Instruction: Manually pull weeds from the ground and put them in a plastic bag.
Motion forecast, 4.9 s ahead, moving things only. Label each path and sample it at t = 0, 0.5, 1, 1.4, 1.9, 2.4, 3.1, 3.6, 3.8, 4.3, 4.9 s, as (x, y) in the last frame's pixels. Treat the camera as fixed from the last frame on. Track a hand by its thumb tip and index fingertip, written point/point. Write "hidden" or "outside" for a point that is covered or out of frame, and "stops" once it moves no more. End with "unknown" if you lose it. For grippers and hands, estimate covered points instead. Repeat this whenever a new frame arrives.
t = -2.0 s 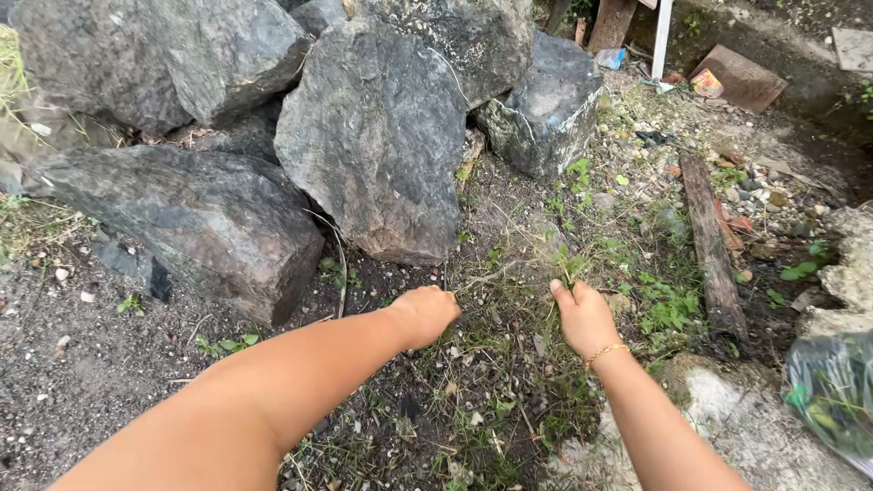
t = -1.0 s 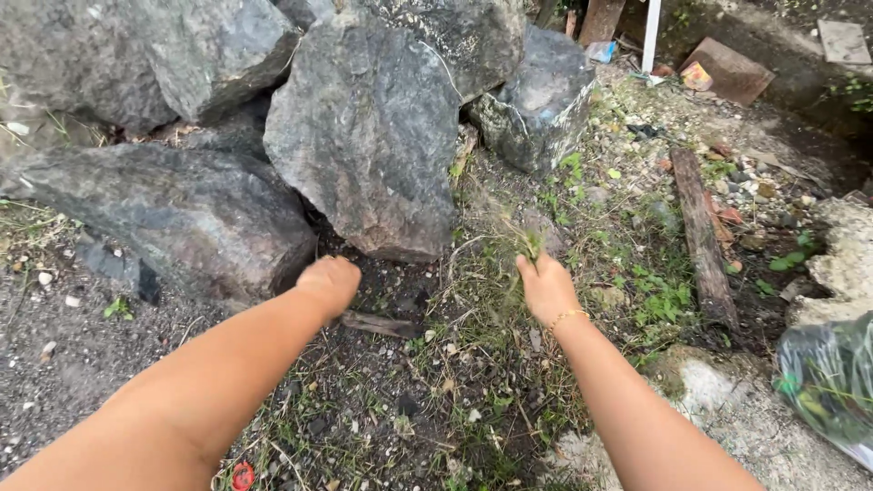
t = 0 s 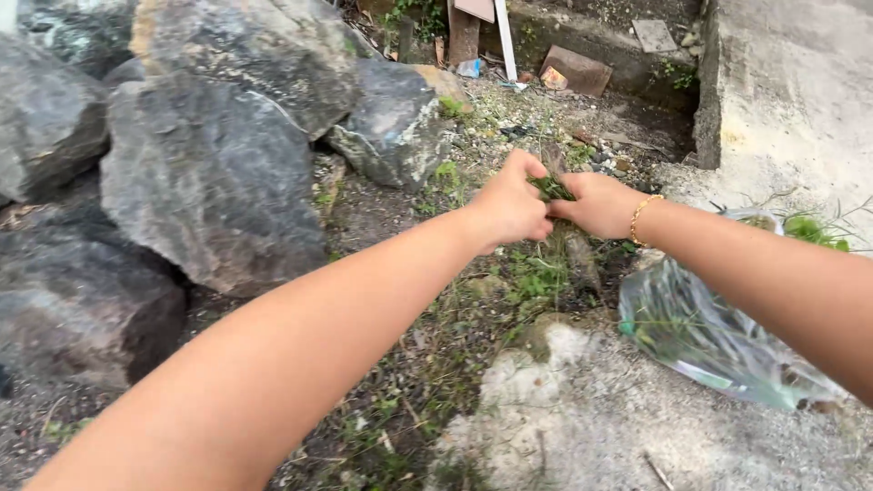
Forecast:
large bunch of green weeds: (551, 188) (533, 267) (518, 282) (519, 169) (551, 105) (561, 232) (552, 266) (557, 240) (548, 265) (554, 222) (535, 246)
left hand: (543, 209)/(541, 175) (469, 265)/(464, 250) (452, 264)/(453, 259) (454, 191)/(459, 191) (466, 172)/(467, 166) (492, 210)/(493, 199) (489, 224)/(493, 221) (498, 225)/(497, 214) (495, 225)/(495, 215) (481, 240)/(482, 233) (472, 245)/(475, 241)
right hand: (549, 210)/(560, 209) (529, 288)/(543, 268) (541, 285)/(539, 282) (535, 180)/(541, 186) (572, 123)/(575, 129) (572, 247)/(576, 250) (578, 266)/(577, 266) (549, 253)/(566, 254) (567, 280)/(570, 270) (559, 243)/(559, 244) (526, 262)/(533, 258)

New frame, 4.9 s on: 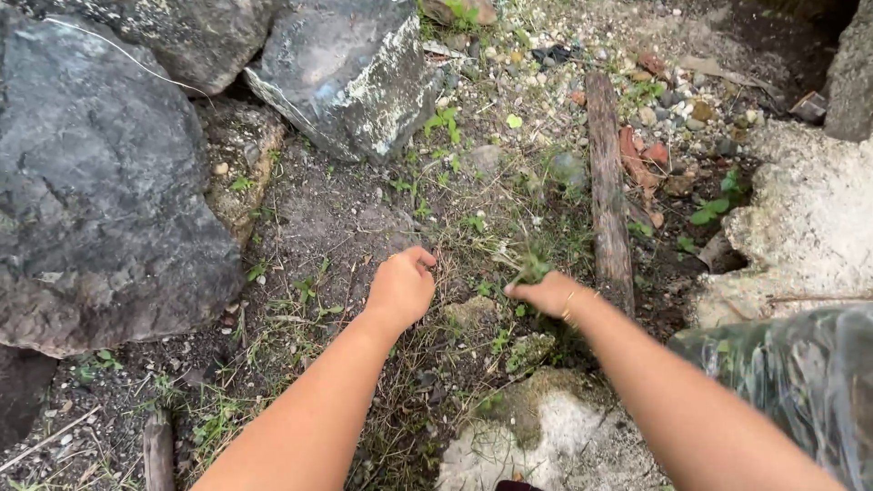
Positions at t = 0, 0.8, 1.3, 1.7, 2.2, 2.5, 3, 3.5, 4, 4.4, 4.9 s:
large bunch of green weeds: (527, 262) (528, 259) (562, 229) (562, 261) (481, 360) (478, 331) (525, 290) (512, 287) (549, 246) (559, 232) (538, 248)
left hand: (422, 273)/(430, 265) (439, 281)/(445, 272) (440, 281)/(449, 271) (466, 283)/(474, 273) (485, 279)/(487, 274) (481, 280)/(478, 283) (428, 304)/(421, 293) (426, 312)/(413, 305) (418, 310)/(413, 307) (411, 318)/(411, 309) (393, 296)/(398, 258)
right hand: (510, 288)/(524, 277) (512, 284)/(508, 293) (552, 256)/(560, 253) (584, 295)/(585, 265) (486, 397)/(495, 395) (497, 362)/(493, 324) (535, 329)/(546, 311) (542, 322)/(533, 292) (562, 270)/(567, 260) (554, 266)/(565, 251) (551, 281)/(546, 263)

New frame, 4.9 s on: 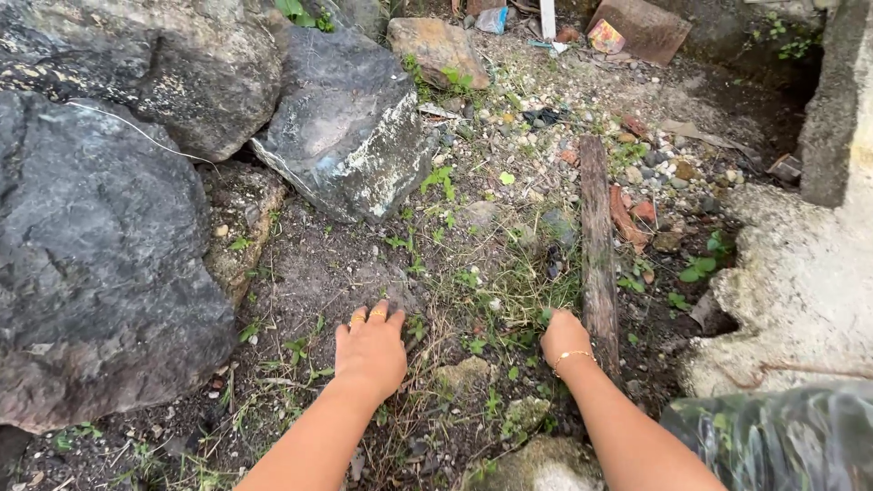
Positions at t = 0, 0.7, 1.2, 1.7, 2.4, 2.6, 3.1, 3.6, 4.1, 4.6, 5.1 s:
large bunch of green weeds: (537, 297) (516, 309) (513, 289) (528, 263) (525, 350) (514, 347) (493, 279) (451, 294) (500, 39) outside outside
weathered wooden plank: (597, 256) (597, 256) (597, 256) (597, 256) (597, 256) (597, 256) (570, 256) (588, 254) stops
left hand: (390, 357)/(396, 315) (387, 345)/(387, 321) (397, 346)/(393, 312) (394, 346)/(396, 321) (391, 373)/(400, 348) (384, 378)/(394, 352) (372, 381)/(375, 358) (357, 375)/(360, 352) (409, 187)/(297, 78) (630, 221)/(594, 177) (575, 248)/(572, 183)
right hand: (552, 332)/(546, 313) (531, 342)/(533, 325) (523, 323)/(529, 310) (521, 299)/(533, 292) (528, 390)/(550, 380) (523, 387)/(544, 375) (474, 329)/(491, 336) (449, 316)/(452, 314) (462, 98)/(497, 83) outside outside

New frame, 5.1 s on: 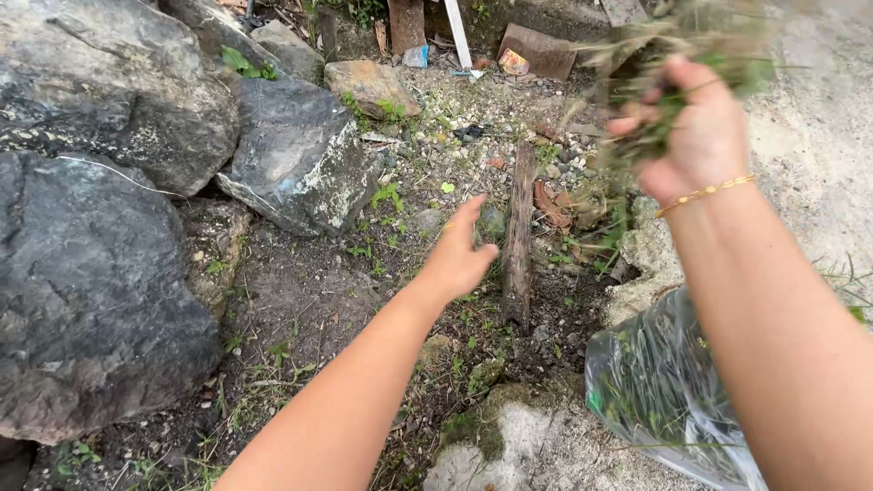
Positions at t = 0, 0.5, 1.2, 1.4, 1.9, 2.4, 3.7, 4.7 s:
large bunch of green weeds: (675, 82) (768, 105) outside outside (757, 367) (747, 305) hidden hidden
clear plastic bag of weeds: (668, 389) (668, 389) (668, 389) (743, 381) (710, 382) (703, 368) stops
left hand: (494, 246)/(484, 196) (501, 276)/(496, 285) (694, 224)/(693, 207) (766, 337)/(728, 319) (766, 307)/(759, 312) (627, 249)/(636, 245) (368, 340)/(374, 334) (378, 341)/(380, 336)
right hand: (678, 58)/(669, 75) (764, 79)/(750, 88) (831, 182)/(839, 179) outside (719, 371)/(717, 371) (786, 333)/(804, 283) (481, 323)/(486, 324) (457, 351)/(464, 349)

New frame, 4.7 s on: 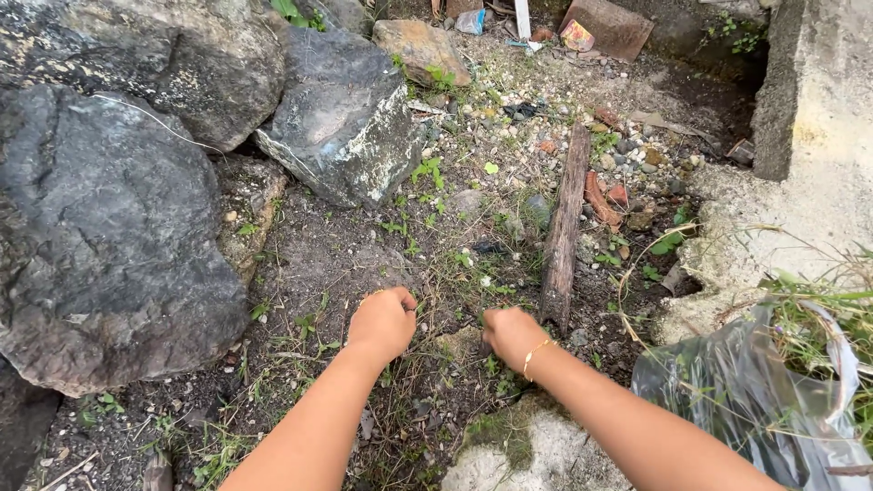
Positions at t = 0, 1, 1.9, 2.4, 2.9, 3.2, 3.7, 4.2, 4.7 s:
small handful of weed sprigs: hidden hidden (479, 264) (438, 238) (425, 241) (400, 218) (450, 216) (405, 231) (414, 210)
left hand: (408, 315)/(410, 310) (367, 334)/(372, 309) (348, 297)/(351, 273) (351, 195)/(368, 142) (351, 181)/(362, 133) (352, 183)/(362, 130) (352, 179)/(361, 128) (355, 246)/(361, 196) (353, 248)/(359, 200)
right hand: (485, 335)/(493, 334) (495, 348)/(501, 346) (479, 278)/(484, 272) (434, 240)/(433, 237) (419, 248)/(418, 241) (401, 228)/(408, 215) (445, 220)/(448, 222) (401, 236)/(402, 225) (412, 226)/(413, 210)

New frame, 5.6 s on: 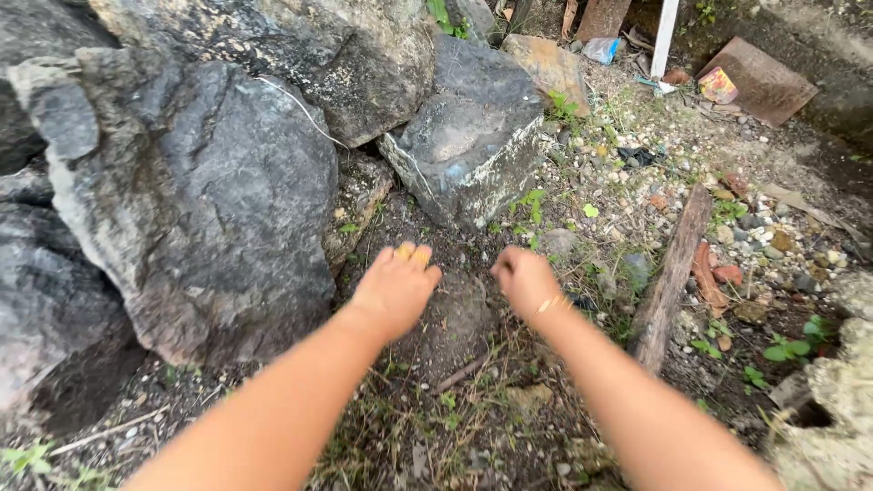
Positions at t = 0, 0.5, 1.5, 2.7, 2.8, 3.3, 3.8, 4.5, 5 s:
small handful of weed sprigs: (502, 269) (482, 313) (451, 380) (504, 409) (467, 431) (439, 414) (429, 411) (369, 445) (340, 432)
tuft of stringy grass: hidden hidden hidden hidden hidden (394, 408) (373, 371) (351, 390) (348, 357)
left hand: (415, 288)/(425, 275) (374, 304)/(397, 290) (378, 327)/(376, 320) (392, 442)/(385, 411) (386, 453)/(392, 417) (429, 393)/(411, 396) (392, 334)/(389, 335) (381, 354)/(365, 354) (401, 291)/(386, 293)
right hand: (501, 271)/(497, 272) (474, 325)/(486, 317) (436, 384)/(444, 381) (483, 419)/(494, 419) (449, 434)/(477, 434) (425, 424)/(431, 417) (427, 412)/(433, 413) (350, 450)/(359, 443) (333, 435)/(339, 440)

